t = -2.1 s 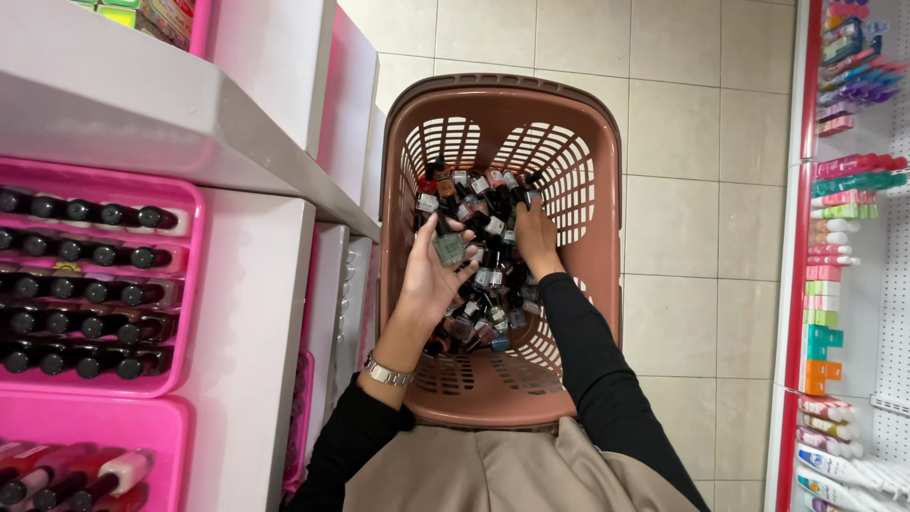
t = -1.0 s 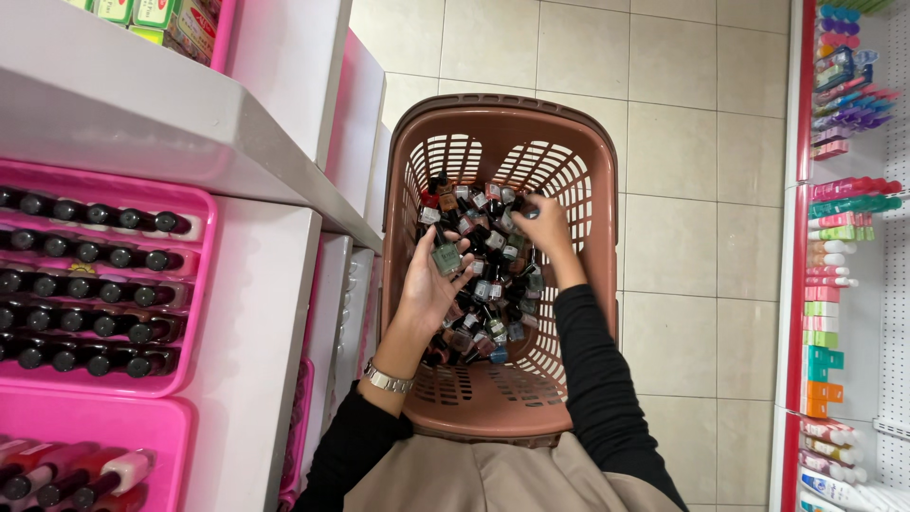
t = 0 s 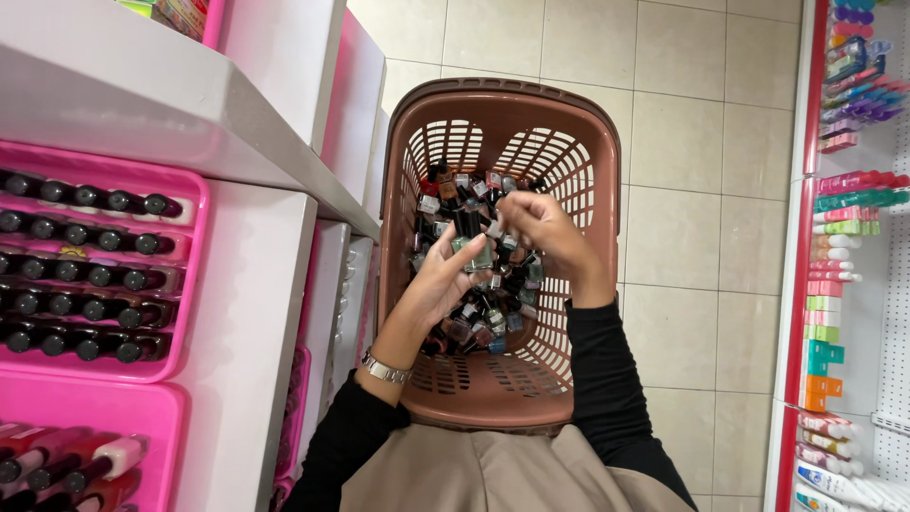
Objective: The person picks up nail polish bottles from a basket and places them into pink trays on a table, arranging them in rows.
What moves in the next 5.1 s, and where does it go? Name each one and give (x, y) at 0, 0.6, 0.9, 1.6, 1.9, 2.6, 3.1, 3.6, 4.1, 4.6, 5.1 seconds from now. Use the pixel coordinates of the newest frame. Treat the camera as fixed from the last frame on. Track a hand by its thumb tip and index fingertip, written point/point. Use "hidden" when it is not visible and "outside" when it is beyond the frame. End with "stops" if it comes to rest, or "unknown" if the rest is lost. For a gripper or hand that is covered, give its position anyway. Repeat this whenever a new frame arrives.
gray-green nail polish bottle: (462, 240) (449, 238) (413, 226) (414, 227) (413, 228) (420, 226) (417, 229) (429, 228) (430, 231) (425, 230) (441, 235)
gray-green nail polish bottle: (479, 246) (464, 241) (428, 227) (429, 228) (431, 229) (436, 226) (435, 229) (442, 231) (443, 234) (440, 233) (454, 229)
olive green nail polish bottle: hidden hidden hidden (520, 232) (520, 232) (520, 232) (520, 232) (520, 232) (520, 232) (515, 235) (485, 243)
left hand: (479, 242)/(483, 227) (467, 232)/(466, 225) (427, 211)/(419, 209) (427, 213)/(417, 210) (431, 213)/(421, 211) (436, 213)/(426, 210) (436, 215)/(427, 211) (444, 220)/(438, 211) (446, 224)/(438, 214) (442, 222)/(432, 212) (439, 218)/(448, 205)
right hand: (498, 204)/(500, 229) (522, 247)/(516, 225) (510, 267)/(510, 236) (473, 294)/(478, 287) (499, 276)/(499, 268) (450, 311)/(455, 303) (495, 269)/(496, 268) (505, 265)/(501, 269) (508, 266)/(516, 252) (505, 262)/(516, 256) (490, 258)/(484, 228)

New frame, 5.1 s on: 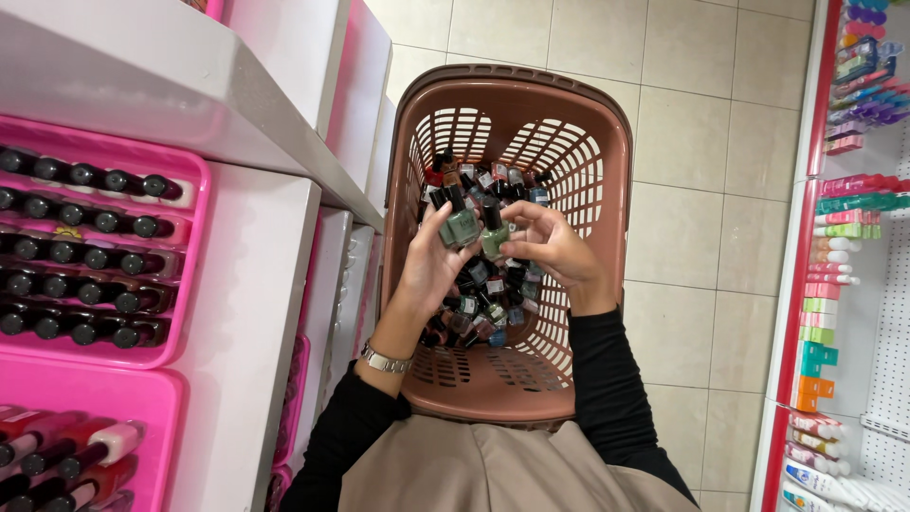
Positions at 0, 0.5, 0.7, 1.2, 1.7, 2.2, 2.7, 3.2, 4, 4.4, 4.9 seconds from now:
brown plastic basket: (506, 245) (506, 245) (506, 245) (506, 245) (509, 247) (510, 247) (510, 263) (510, 258) (504, 259) stops
gray-green nail polish bottle: (448, 225) (451, 224) (446, 228) (400, 257) (394, 281) (402, 289) (394, 300) (387, 302) (383, 302) (386, 313) (388, 314)
gray-green nail polish bottle: (462, 219) (467, 226) (462, 229) (420, 257) (416, 280) (422, 283) (415, 294) (408, 296) (404, 295) (405, 306) (407, 308)
olive green nail polish bottle: (493, 235) (491, 224) (495, 226) (485, 350) (469, 388) (460, 392) (431, 404) (420, 393) (418, 397) (424, 395) (428, 392)
left hand: (447, 208)/(456, 195) (471, 219)/(467, 204) (460, 221)/(456, 210) (420, 256)/(410, 243) (418, 273)/(406, 262) (425, 279)/(410, 263) (421, 299)/(408, 272) (410, 297)/(399, 268) (405, 303)/(362, 272) (409, 310)/(385, 284) (417, 304)/(395, 281)
right hand: (499, 250)/(493, 219) (493, 238)/(492, 215) (491, 243)/(490, 220) (483, 361)/(483, 338) (467, 408)/(472, 382) (461, 411)/(463, 385) (436, 419)/(439, 397) (431, 431)/(426, 385) (442, 417)/(401, 392) (442, 418)/(408, 390) (448, 421)/(411, 391)

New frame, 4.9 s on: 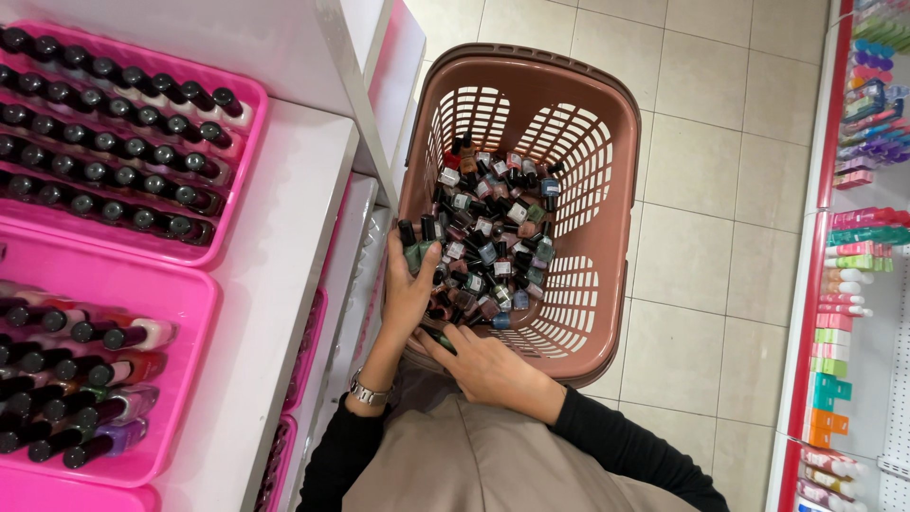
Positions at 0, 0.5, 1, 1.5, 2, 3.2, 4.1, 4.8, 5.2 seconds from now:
gray-green nail polish bottle: (411, 250) (411, 249) (426, 255) (415, 253) (423, 257) outside outside outside outside
gray-green nail polish bottle: (429, 246) (430, 244) (443, 250) (438, 252) (446, 254) outside outside outside outside
olive green nail polish bottle: (441, 338) (440, 334) (452, 339) (489, 305) hidden hidden hidden hidden hidden
left hand: (440, 239)/(419, 224) (438, 237)/(418, 224) (454, 246)/(431, 228) (435, 250)/(421, 235) (444, 250)/(431, 233) outside outside outside outside
right hand: (457, 371)/(424, 336) (457, 367)/(421, 333) (470, 376)/(434, 338) (482, 310)/(473, 302) (472, 258)/(472, 246) outside outside outside outside

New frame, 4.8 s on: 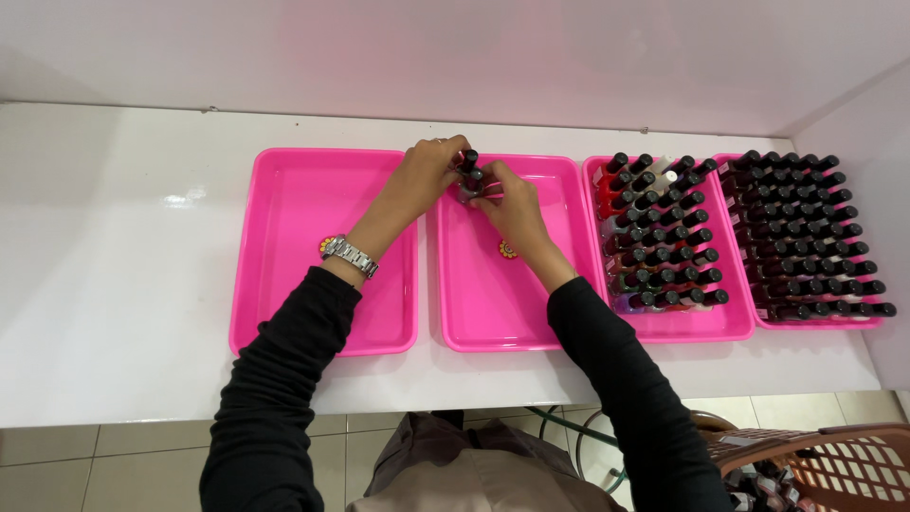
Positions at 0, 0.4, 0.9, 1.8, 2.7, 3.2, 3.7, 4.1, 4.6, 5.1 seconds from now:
left hand: (455, 176)/(467, 156) (450, 176)/(465, 159) (427, 176)/(448, 159) outside outside outside outside outside outside outside
right hand: (473, 204)/(478, 175) (470, 202)/(484, 158) (495, 224)/(495, 181) outside (712, 506)/(726, 510) outside outside outside outside outside

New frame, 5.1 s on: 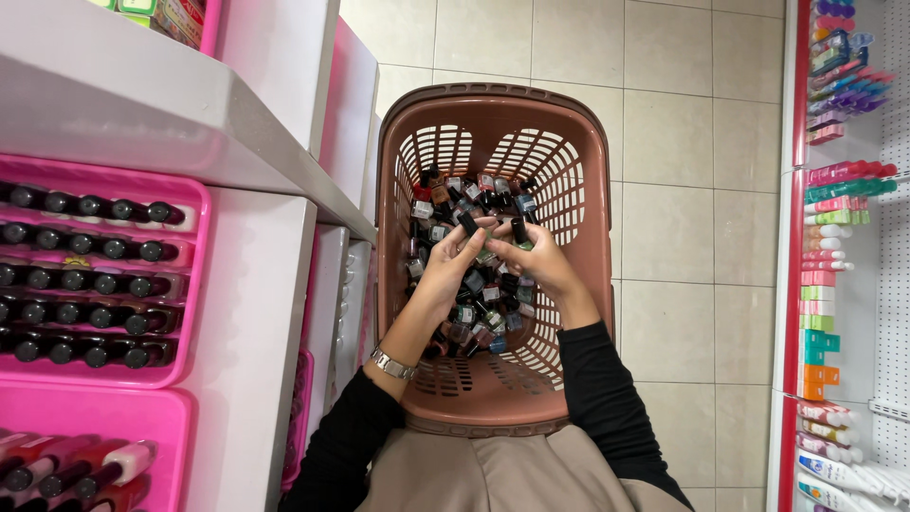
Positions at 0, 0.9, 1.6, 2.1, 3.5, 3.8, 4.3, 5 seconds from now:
olive green nail polish bottle: (478, 242) (480, 230) (481, 249) (466, 256) (449, 253) (448, 251) (426, 286) outside
olive green nail polish bottle: (522, 236) (515, 237) hidden hidden hidden hidden hidden outside
blue-gray nail polish bottle: hidden hidden hidden hidden hidden (488, 285) (483, 291) outside
left hand: (482, 229)/(490, 215) (436, 213)/(462, 219) (456, 213)/(474, 221) (455, 214)/(479, 230) (431, 212)/(444, 232) (433, 212)/(443, 231) (411, 241)/(425, 258) outside
right hand: (488, 246)/(492, 237) (487, 228)/(481, 226) (456, 249)/(485, 232) (509, 220)/(505, 218) (523, 283)/(526, 275) (497, 275)/(490, 266) (487, 262)/(479, 269) outside

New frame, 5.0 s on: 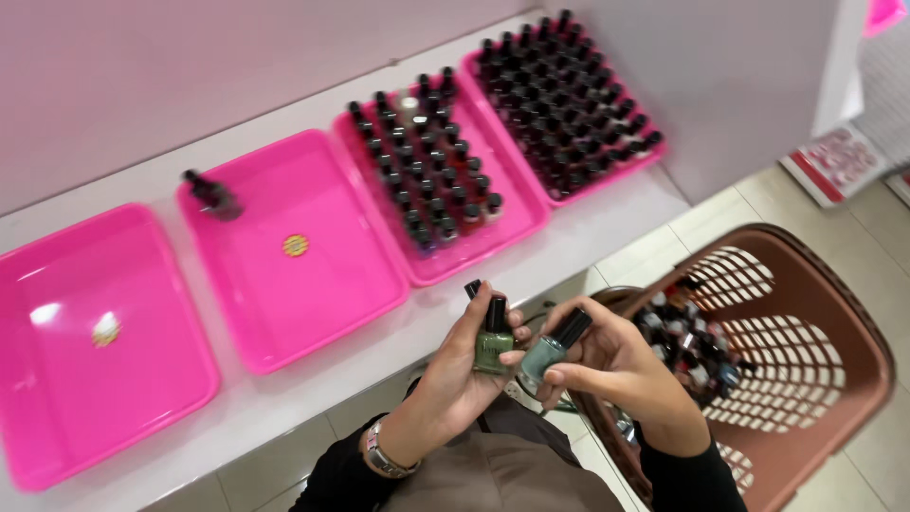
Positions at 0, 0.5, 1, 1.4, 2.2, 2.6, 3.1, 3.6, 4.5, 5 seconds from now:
olive green nail polish bottle: (493, 341) (208, 355) (181, 356) (196, 350) (196, 354) (221, 250) (240, 237) (225, 231) stops
olive green nail polish bottle: (478, 296) (169, 338) (144, 340) (163, 333) (174, 326) (185, 338) (197, 339) (203, 335) (236, 255) (240, 245)
blue-gray nail polish bottle: (550, 351) (246, 250) (232, 222) (219, 218) (195, 223) stops
left hand: (484, 285)/(504, 304) (155, 320)/(197, 325) (131, 324)/(174, 327) (152, 315)/(191, 322) (151, 309)/(199, 309) (142, 326)/(184, 320) (159, 323)/(196, 320) (148, 324)/(204, 311) (113, 330)/(172, 284) (152, 332)/(175, 287)
right hand: (545, 373)/(544, 335) (247, 271)/(246, 237) (244, 240)/(243, 211) (234, 236)/(239, 195) (181, 349)/(168, 314) (224, 247)/(219, 223) (255, 254)/(246, 225) (250, 247)/(243, 206) (234, 261)/(226, 241) (249, 262)/(242, 238)

